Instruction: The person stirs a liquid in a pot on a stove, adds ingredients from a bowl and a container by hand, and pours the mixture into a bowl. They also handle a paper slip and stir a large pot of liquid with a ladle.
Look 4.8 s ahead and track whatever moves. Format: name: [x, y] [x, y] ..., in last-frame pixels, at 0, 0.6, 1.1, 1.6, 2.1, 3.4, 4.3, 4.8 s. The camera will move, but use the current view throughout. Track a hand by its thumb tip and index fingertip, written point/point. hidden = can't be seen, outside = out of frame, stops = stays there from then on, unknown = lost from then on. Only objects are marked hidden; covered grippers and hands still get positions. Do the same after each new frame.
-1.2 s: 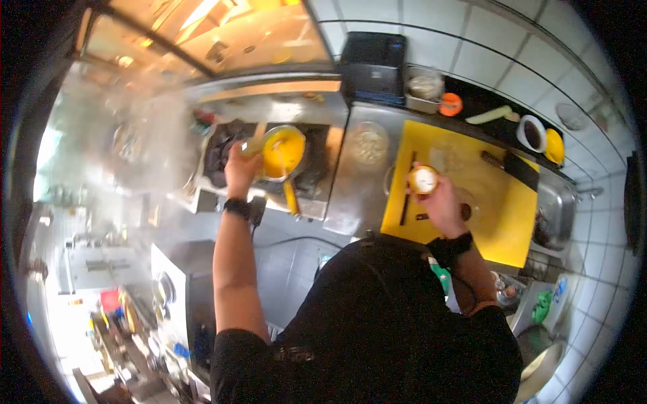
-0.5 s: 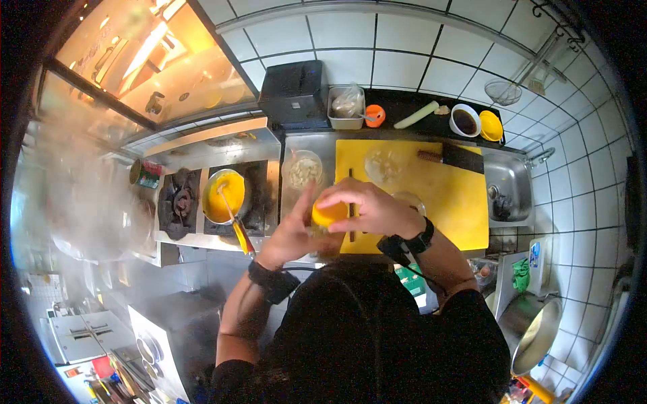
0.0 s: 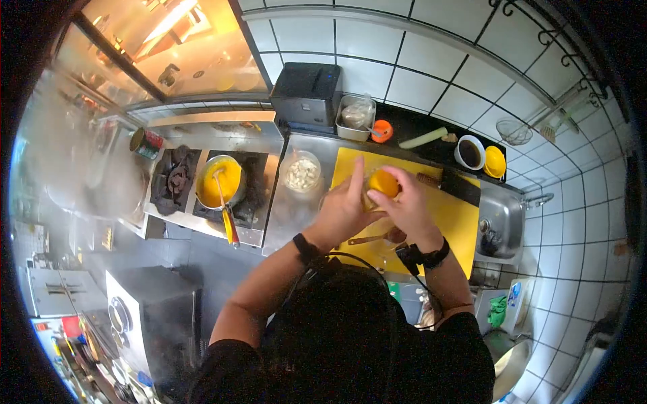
small seasoning jar: [375, 193] [397, 116] stops
yellow jar lid: [383, 184] [400, 109] stops
steel saucepan with red handle: [220, 182] [220, 182] [220, 182] [220, 182] [220, 182] [222, 196] [408, 246] [430, 264]
metal ladle with yellow handle: [223, 203] [223, 203] [223, 203] [223, 203] [223, 203] [189, 210] [352, 257] [379, 253]
left hand: [381, 211]/[357, 157] [219, 252]/[189, 241] [234, 263]/[226, 260] [241, 245]/[245, 243] [231, 246]/[230, 242] [172, 211]/[178, 210] [335, 255]/[340, 256] [374, 257]/[378, 261]
right hand: [372, 194]/[385, 169] [394, 112]/[405, 106] [361, 161]/[369, 139] [279, 253]/[286, 234] [255, 239]/[265, 237] [233, 249]/[240, 247] [385, 309]/[389, 313] [403, 324]/[404, 327]

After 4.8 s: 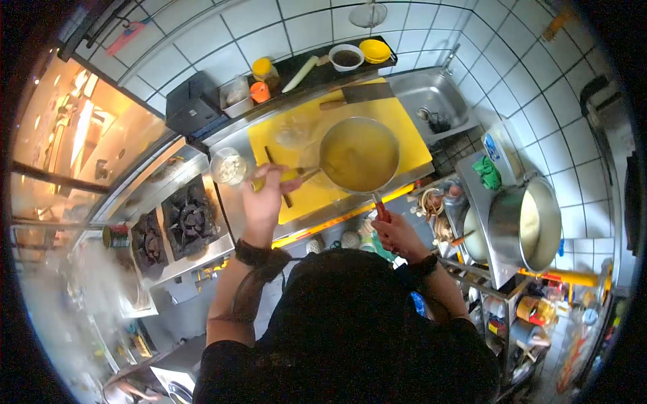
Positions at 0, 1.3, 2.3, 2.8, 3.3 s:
steel saucepan with red handle: [359, 155] [355, 138] [339, 139] [344, 131] [340, 132]
metal ladle with yellow handle: [302, 173] [326, 197] [314, 189] [328, 190] [319, 159]
left hand: [282, 169]/[289, 171] [305, 232]/[312, 218] [298, 230]/[304, 214] [322, 236]/[323, 215] [321, 203]/[317, 183]
right hand: [374, 222]/[379, 226] [360, 203]/[371, 206] [355, 204]/[368, 203] [376, 189]/[388, 186] [380, 189]/[391, 184]

